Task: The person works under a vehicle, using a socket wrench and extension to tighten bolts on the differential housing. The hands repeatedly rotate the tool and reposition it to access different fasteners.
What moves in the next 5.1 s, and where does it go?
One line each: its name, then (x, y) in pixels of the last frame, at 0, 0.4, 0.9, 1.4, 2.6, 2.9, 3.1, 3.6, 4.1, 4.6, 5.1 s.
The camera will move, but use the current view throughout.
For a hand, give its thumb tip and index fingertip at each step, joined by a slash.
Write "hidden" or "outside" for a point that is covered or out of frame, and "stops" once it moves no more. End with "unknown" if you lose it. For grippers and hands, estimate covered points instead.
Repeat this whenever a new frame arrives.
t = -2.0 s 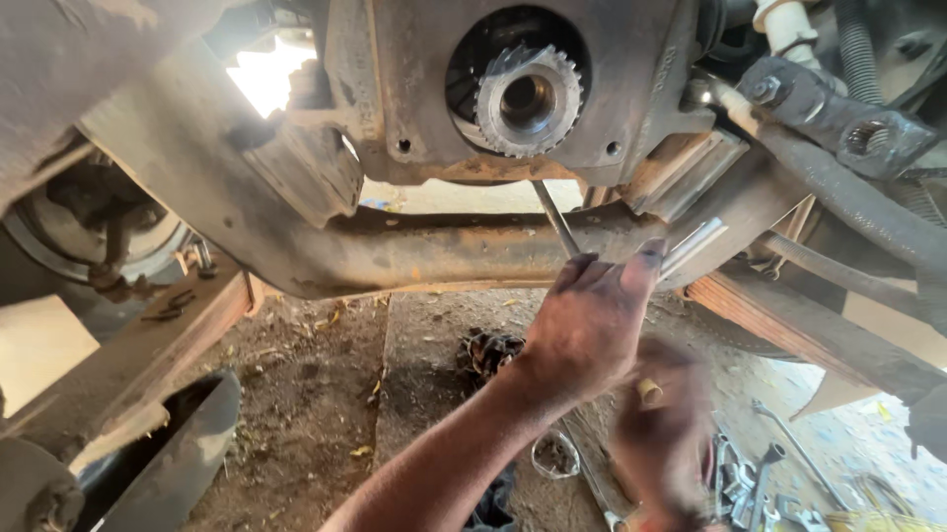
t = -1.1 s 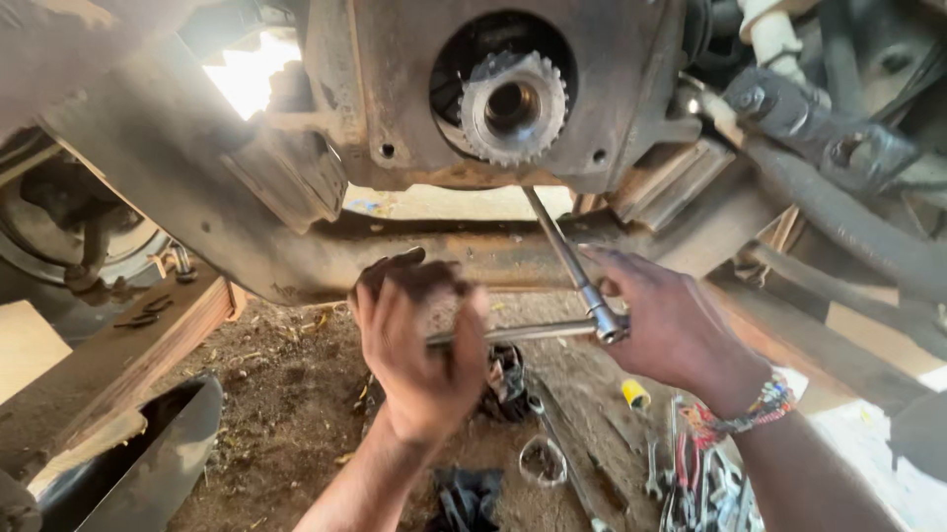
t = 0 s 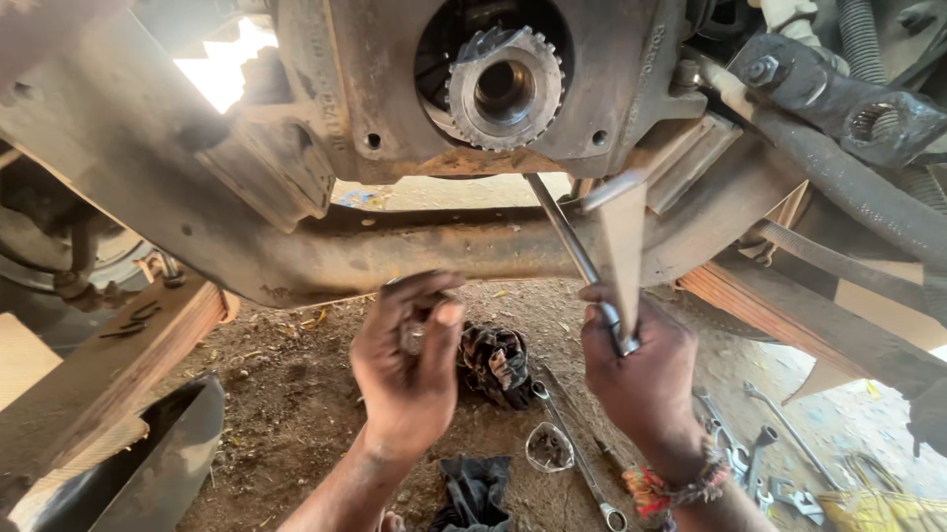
chrome T-handle socket wrench with extension: (610, 315) (595, 310) (573, 296) (540, 222) (576, 306) (567, 247) (611, 302) (588, 301) (533, 214) (618, 302) (596, 301)
left hand: (456, 298)/(455, 280) (419, 299)/(416, 284) (477, 165)/(489, 164) (788, 135)/(804, 140) (621, 140)/(593, 170) (747, 190)/(747, 170) (530, 300)/(522, 285) (480, 249)/(484, 265) (757, 142)/(745, 101) (439, 302)/(376, 256) (469, 264)/(470, 249)
right hand: (597, 309)/(590, 295) (594, 323)/(575, 280) (567, 320)/(558, 298) (539, 286)/(534, 295) (549, 311)/(538, 282) (566, 313)/(558, 294) (588, 312)/(575, 298) (577, 323)/(560, 288) (560, 306)/(573, 288) (595, 310)/(581, 291) (576, 320)/(558, 290)

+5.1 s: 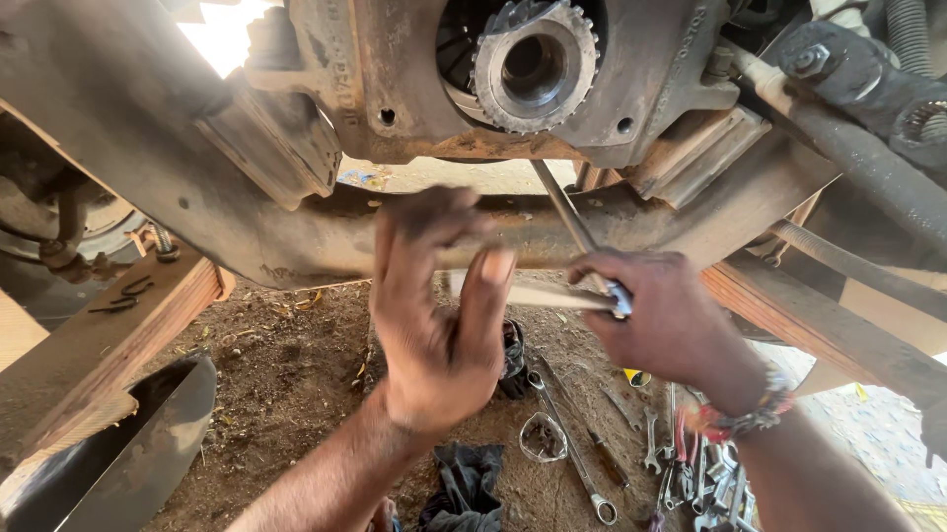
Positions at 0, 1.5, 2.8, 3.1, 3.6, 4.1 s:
chrome T-handle socket wrench with extension: (608, 291) (575, 296) (583, 295) (588, 301) (575, 282) (593, 292)
left hand: (495, 244)/(493, 229) (474, 231)/(474, 197) (379, 327)/(362, 226) (513, 200)/(516, 174) (617, 138)/(577, 157) (395, 295)/(387, 233)
right hand: (587, 309)/(569, 279) (562, 317)/(552, 297) (582, 315)/(568, 304) (566, 323)/(558, 308) (544, 305)/(547, 284) (574, 312)/(573, 310)

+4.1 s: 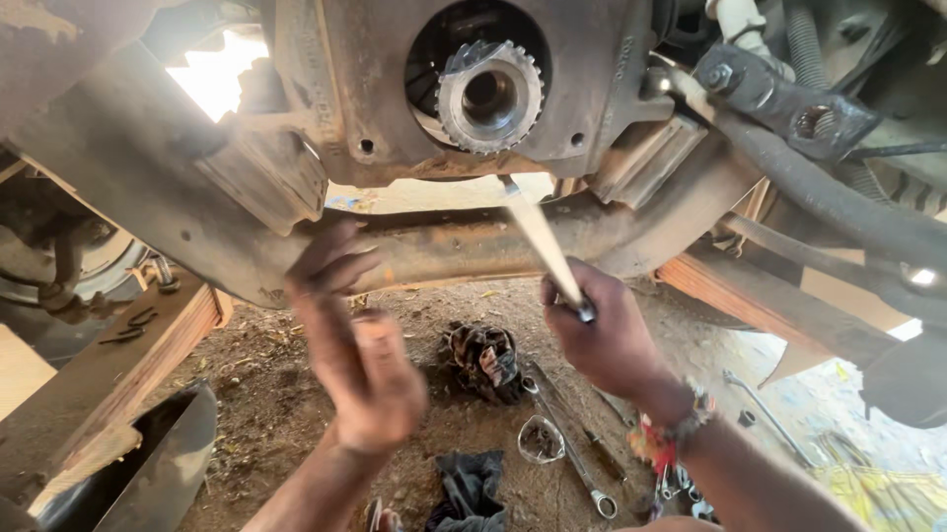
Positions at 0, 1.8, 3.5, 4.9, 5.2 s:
chrome T-handle socket wrench with extension: (571, 293) (611, 275) (577, 250) (581, 297) (582, 293)
left hand: (378, 303)/(368, 249) (600, 222)/(558, 143) outside (398, 286)/(410, 239) (444, 217)/(466, 211)
right hand: (555, 312)/(553, 311) (569, 301)/(569, 300) (554, 272)/(553, 272) (570, 312)/(556, 293) (573, 313)/(555, 297)

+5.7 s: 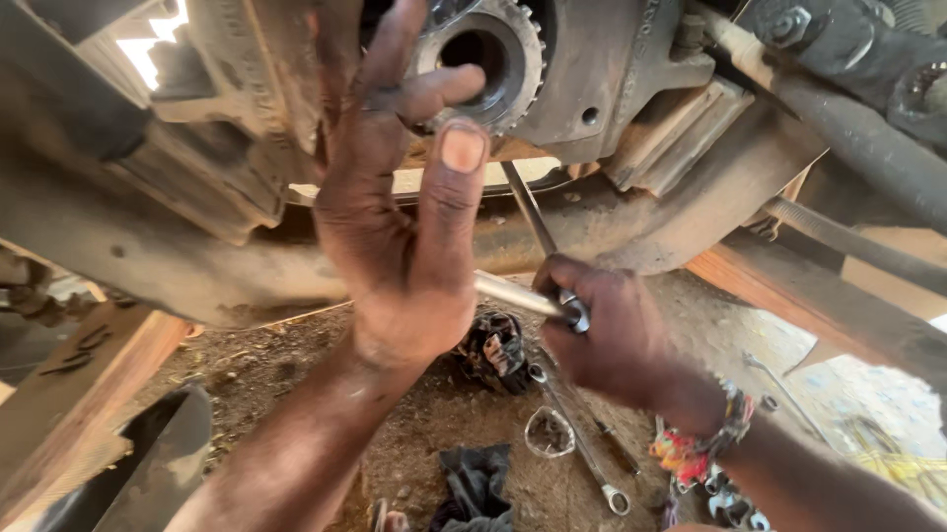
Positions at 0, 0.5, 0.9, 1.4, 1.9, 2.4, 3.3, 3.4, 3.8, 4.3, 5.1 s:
chrome T-handle socket wrench with extension: (564, 306) (566, 303) (566, 298) (563, 296) (452, 400) (378, 375) (489, 386) (496, 400) (511, 424) (486, 463) (494, 477)
left hand: (462, 145)/(477, 126) (554, 33)/outside (618, 12)/outside (315, 456)/(304, 329) (364, 492)/(308, 408) (378, 390)/(352, 323) (526, 426)/(444, 324) (543, 444)/(455, 330) (503, 447)/(519, 395) (445, 406)/(466, 416) (463, 421)/(468, 433)
right hand: (566, 324)/(551, 312) (526, 292)/(525, 241) (541, 317)/(544, 307) (543, 311)/(536, 300) (440, 404)/(428, 396) (352, 399)/(355, 357) (461, 439)/(475, 347) (477, 443)/(493, 349) (516, 447)/(517, 418) (499, 484)/(497, 467) (594, 448)/(593, 444)

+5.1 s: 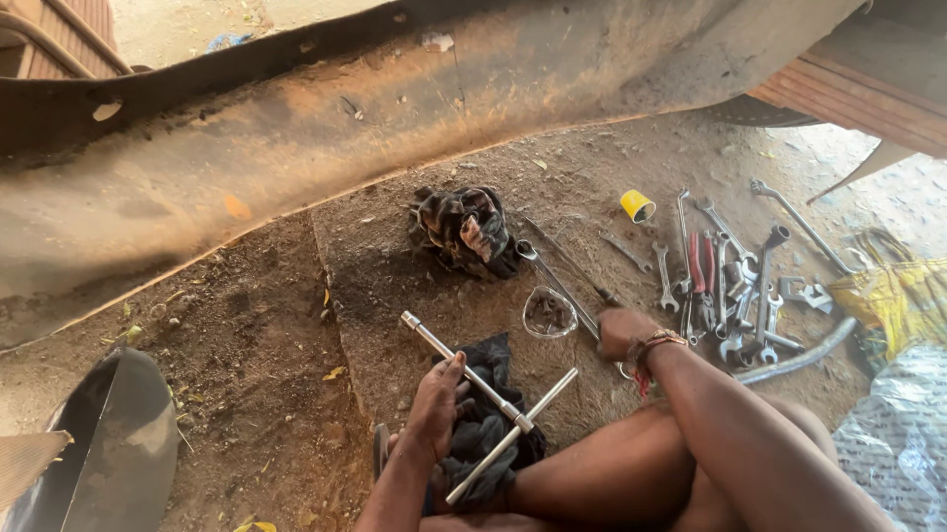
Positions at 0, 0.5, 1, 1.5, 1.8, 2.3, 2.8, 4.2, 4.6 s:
chrome T-handle socket wrench with extension: (507, 409) (514, 413) (512, 418) (518, 415) (518, 397) (736, 509) (709, 260) outside (661, 222)
left hand: (458, 358)/(467, 362) (462, 359)/(471, 362) (460, 369)/(464, 369) (470, 367)/(475, 369) (462, 362)/(472, 354) (459, 447)/(481, 406) unknown
right hand: (614, 345)/(611, 338) (629, 320)/(625, 303) (528, 409)/(553, 409) (536, 445)/(527, 421) (538, 420)/(535, 402) outside/(732, 510) (679, 315)/(701, 294) (449, 323)/(478, 282) (574, 178)/(560, 152)

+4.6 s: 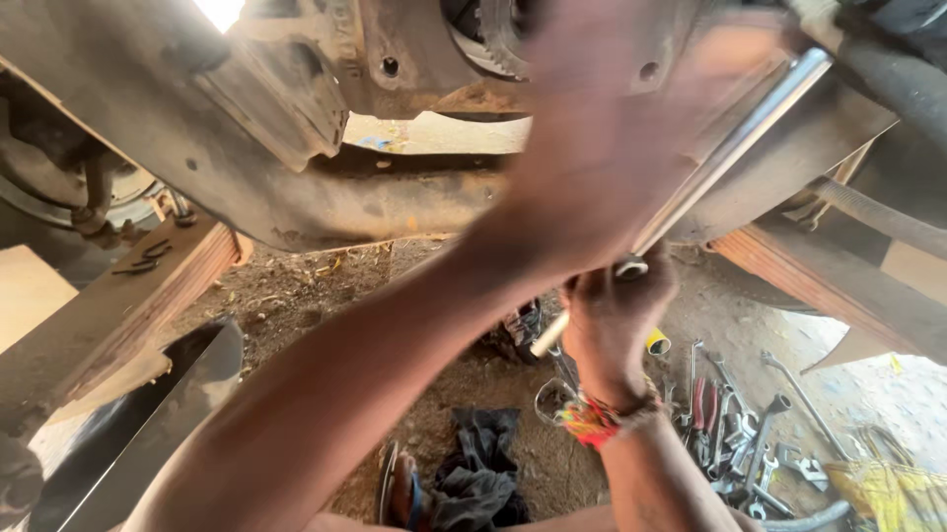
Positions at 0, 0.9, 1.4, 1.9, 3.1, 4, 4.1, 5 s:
chrome T-handle socket wrench with extension: (636, 257) (607, 275) (612, 253) (604, 266) (561, 275) (595, 257) (593, 265) (557, 241)
left hand: (788, 63)/outside (637, 79)/(636, 69) outside outside (513, 104)/(530, 47) (348, 343)/(370, 286) (358, 323)/(389, 266) (356, 159)/(385, 141)
right hand: (602, 226)/(599, 217) (567, 273)/(578, 238) (584, 253)/(598, 228) (568, 305)/(579, 334) (519, 250)/(537, 219) (589, 270)/(570, 243) (598, 263)/(569, 243) (620, 301)/(635, 314)

